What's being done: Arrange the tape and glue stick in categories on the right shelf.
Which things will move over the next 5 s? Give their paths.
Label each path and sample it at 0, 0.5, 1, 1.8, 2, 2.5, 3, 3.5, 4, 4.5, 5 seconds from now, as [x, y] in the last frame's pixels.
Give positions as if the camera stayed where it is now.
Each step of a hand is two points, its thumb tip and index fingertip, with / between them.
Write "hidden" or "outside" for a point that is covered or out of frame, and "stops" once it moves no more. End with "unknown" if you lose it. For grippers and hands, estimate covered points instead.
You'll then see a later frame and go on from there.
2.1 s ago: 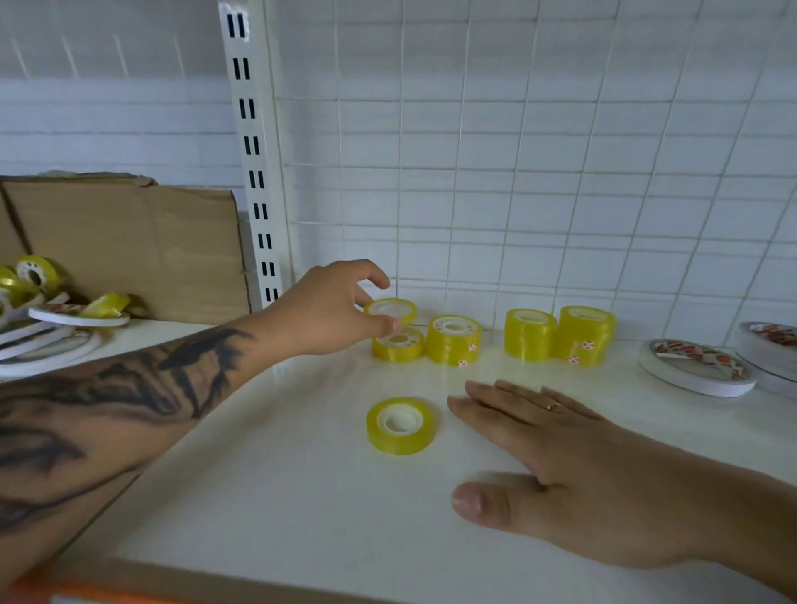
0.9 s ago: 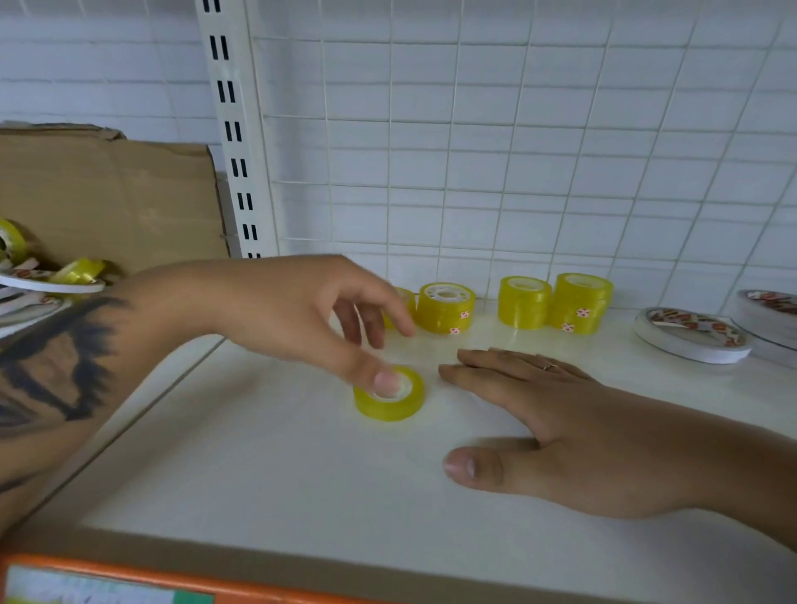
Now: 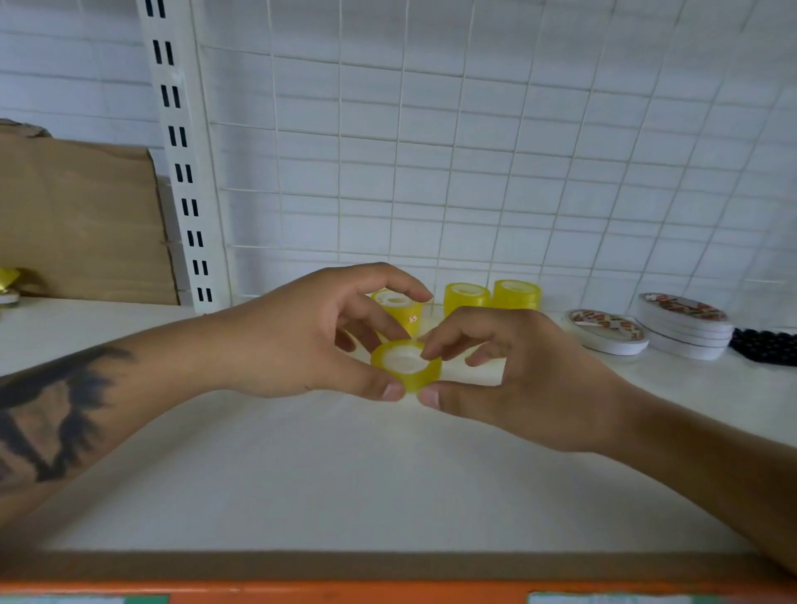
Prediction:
yellow tape roll: [406, 364] [519, 250] [515, 281] hidden hidden hidden hidden hidden [514, 282] stops
yellow tape roll: hidden hidden hidden outside outside outside outside outside outside [335, 330] [505, 331]
thin white tape roll: outside outside outside outside outside outside outside outside [73, 279] [408, 383] [486, 412]
left hand: [400, 397]/[429, 305] [443, 384]/[439, 309] [442, 441]/[462, 373] [231, 335]/[254, 286] outside outside outside outside [10, 306]/outside [363, 365]/[355, 307] [511, 373]/[517, 291]
right hand: [419, 396]/[424, 362] [512, 270]/[527, 252] [511, 297]/[522, 284] [390, 310]/[377, 255] [211, 346]/[194, 288] outside outside outside [58, 284]/[116, 302] [447, 410]/[454, 390] [570, 369]/[571, 354]

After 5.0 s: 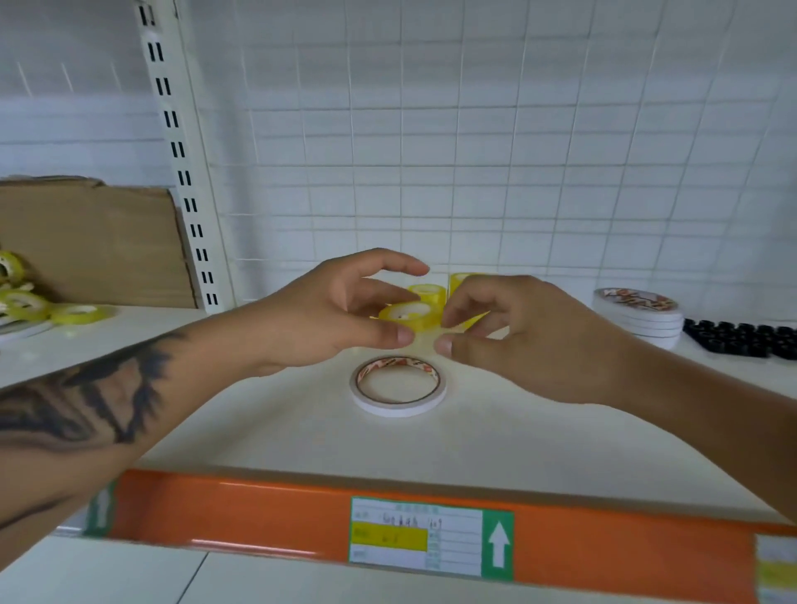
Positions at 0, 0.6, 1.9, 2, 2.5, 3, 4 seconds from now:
yellow tape roll: [408, 316] [410, 288] [470, 272] stops
thin white tape roll: [397, 385] [397, 385] [396, 374] [396, 376] [383, 313] [596, 267] [634, 294]
left hand: [402, 349]/[419, 283] [397, 309]/[418, 229] [389, 416]/[423, 335] [389, 416]/[421, 334] [377, 346]/[395, 279] [519, 358]/[517, 288] [506, 437]/[533, 381]
right hand: [435, 342]/[448, 332] [420, 307]/[428, 288] [468, 279]/[481, 270] [467, 285]/[479, 265] [402, 337]/[409, 316] [612, 283]/[631, 284] [640, 307]/[659, 304]

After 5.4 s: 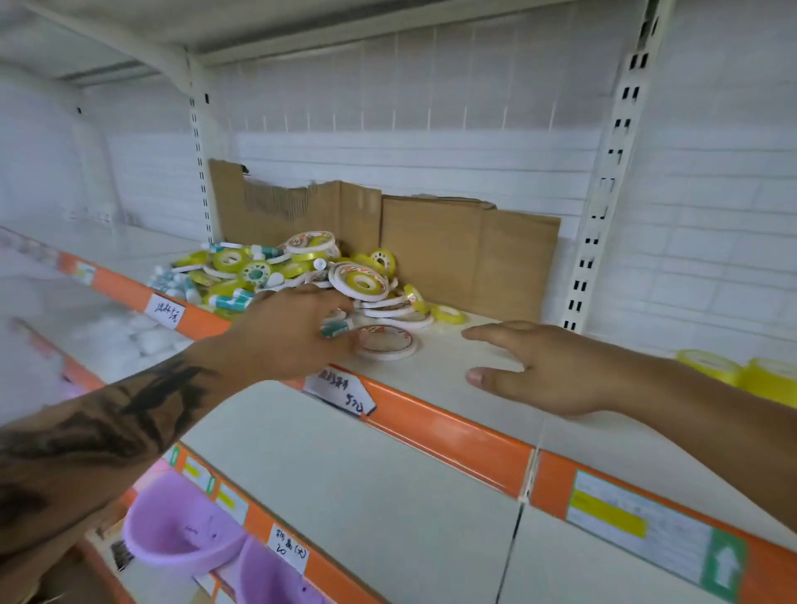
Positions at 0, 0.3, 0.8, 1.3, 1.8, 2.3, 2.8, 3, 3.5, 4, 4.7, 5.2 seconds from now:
thin white tape roll: [385, 341] [371, 340] [440, 337] outside outside outside outside outside outside outside outside outside
green and white glue stick: [335, 328] [324, 328] [379, 311] [652, 375] outside outside outside outside outside outside outside outside
left hand: [371, 333]/[355, 312] [325, 333]/[322, 326] [374, 317]/[377, 307] [636, 381]/[637, 374] outside outside outside outside outside outside outside outside
right hand: [469, 376]/[461, 331] [366, 360]/[376, 338] [448, 356]/[466, 347] outside outside outside outside outside outside outside outside outside

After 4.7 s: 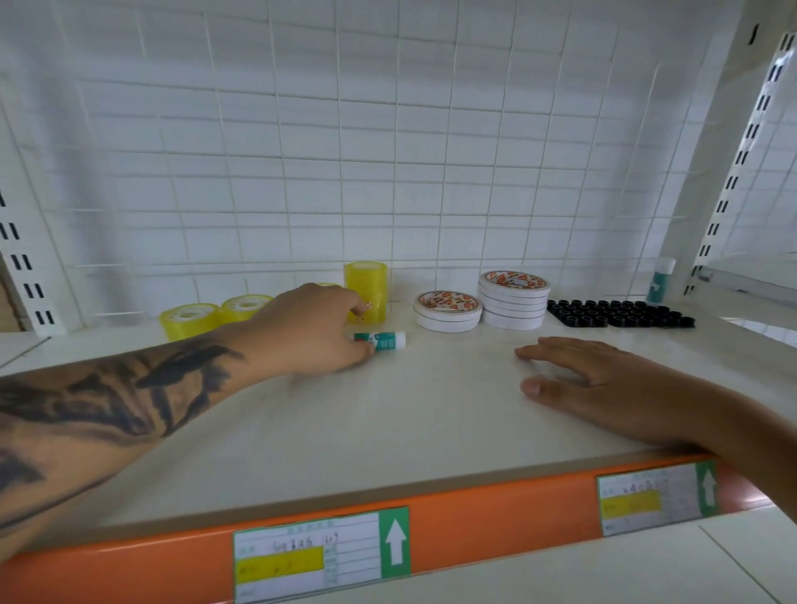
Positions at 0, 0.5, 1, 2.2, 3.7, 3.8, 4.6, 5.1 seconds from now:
green and white glue stick: [376, 340] [374, 351] [692, 278] [692, 278] hidden [766, 287] hidden hidden
left hand: [381, 342]/[370, 313] [369, 350]/[373, 347] [608, 288]/[595, 272] [697, 340]/[640, 309] [660, 343]/[605, 302] [602, 354]/[535, 306] outside outside
right hand: [527, 384]/[509, 347] [521, 388]/[513, 355] [625, 295]/[624, 281] [673, 267]/[684, 250] [625, 291]/[612, 229] [604, 320]/[570, 249] outside outside

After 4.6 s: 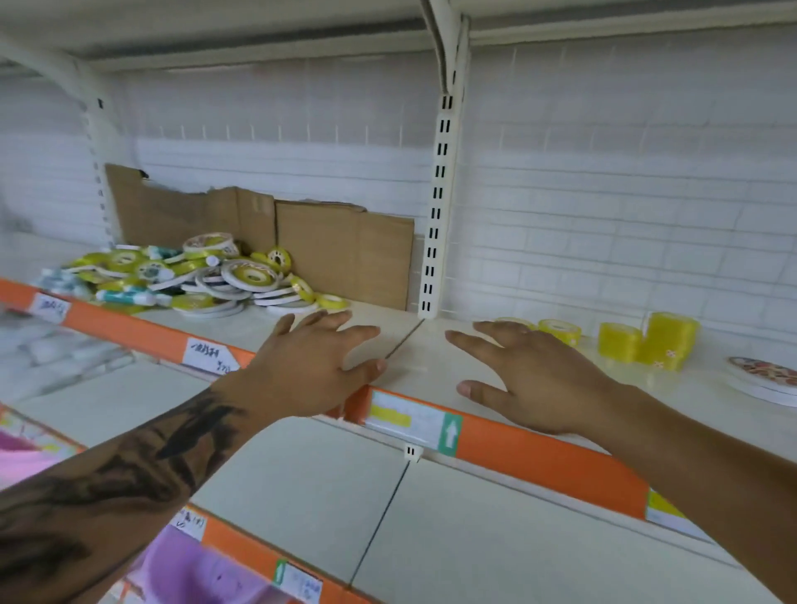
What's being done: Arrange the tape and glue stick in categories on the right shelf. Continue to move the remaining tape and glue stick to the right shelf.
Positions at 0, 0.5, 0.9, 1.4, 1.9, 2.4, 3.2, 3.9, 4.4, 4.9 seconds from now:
yellow tape roll: [300, 289] [300, 289] [300, 289] [295, 288] [301, 291] [347, 294] [624, 351] [597, 350] [626, 322] [670, 312]
yellow tape roll: [252, 274] [252, 274] [252, 274] [254, 274] [250, 275] [279, 265] [561, 391] [563, 397] [563, 397] [566, 392]
left hand: [382, 360]/[380, 324] [243, 324]/[244, 306] [256, 286]/[255, 269] [260, 289]/[265, 259] [255, 288]/[258, 262] [284, 256]/[287, 249] [562, 381]/[563, 376] [587, 375]/[597, 341] [604, 367]/[591, 327] [584, 415]/[602, 376]
right hand: [464, 382]/[449, 329] [317, 330]/[316, 300] [291, 301]/[297, 281] [283, 305]/[280, 282] [281, 308]/[289, 279] [327, 308]/[333, 278] [605, 375]/[596, 326] [591, 380]/[605, 328] [619, 343]/[623, 318] [658, 309]/[673, 293]

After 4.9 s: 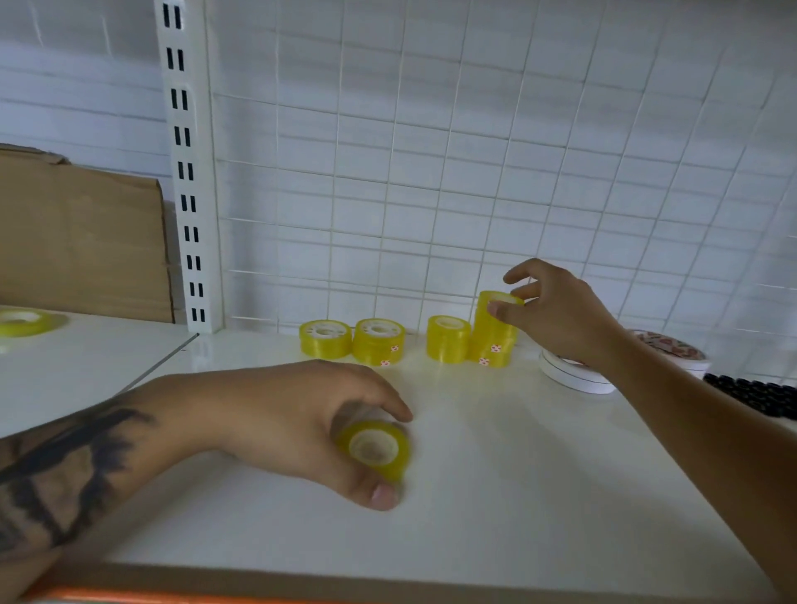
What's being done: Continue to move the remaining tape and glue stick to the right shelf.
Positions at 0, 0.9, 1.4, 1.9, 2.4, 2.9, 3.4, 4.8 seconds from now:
yellow tape roll: [374, 451] [372, 379] [427, 319] [450, 299] [443, 319] [445, 317] [453, 323] hidden
left hand: [393, 493]/[423, 414] [371, 408]/[362, 348] [379, 386]/[366, 348] [412, 477]/[421, 398] [413, 480]/[419, 398] [415, 478]/[418, 398] [259, 405]/[253, 334] outside
right hand: [488, 301]/[503, 280] [393, 408]/[386, 377] [429, 332]/[438, 321] [445, 302]/[462, 302] [442, 316]/[454, 313] [450, 317]/[458, 314] [332, 411]/[320, 350] outside

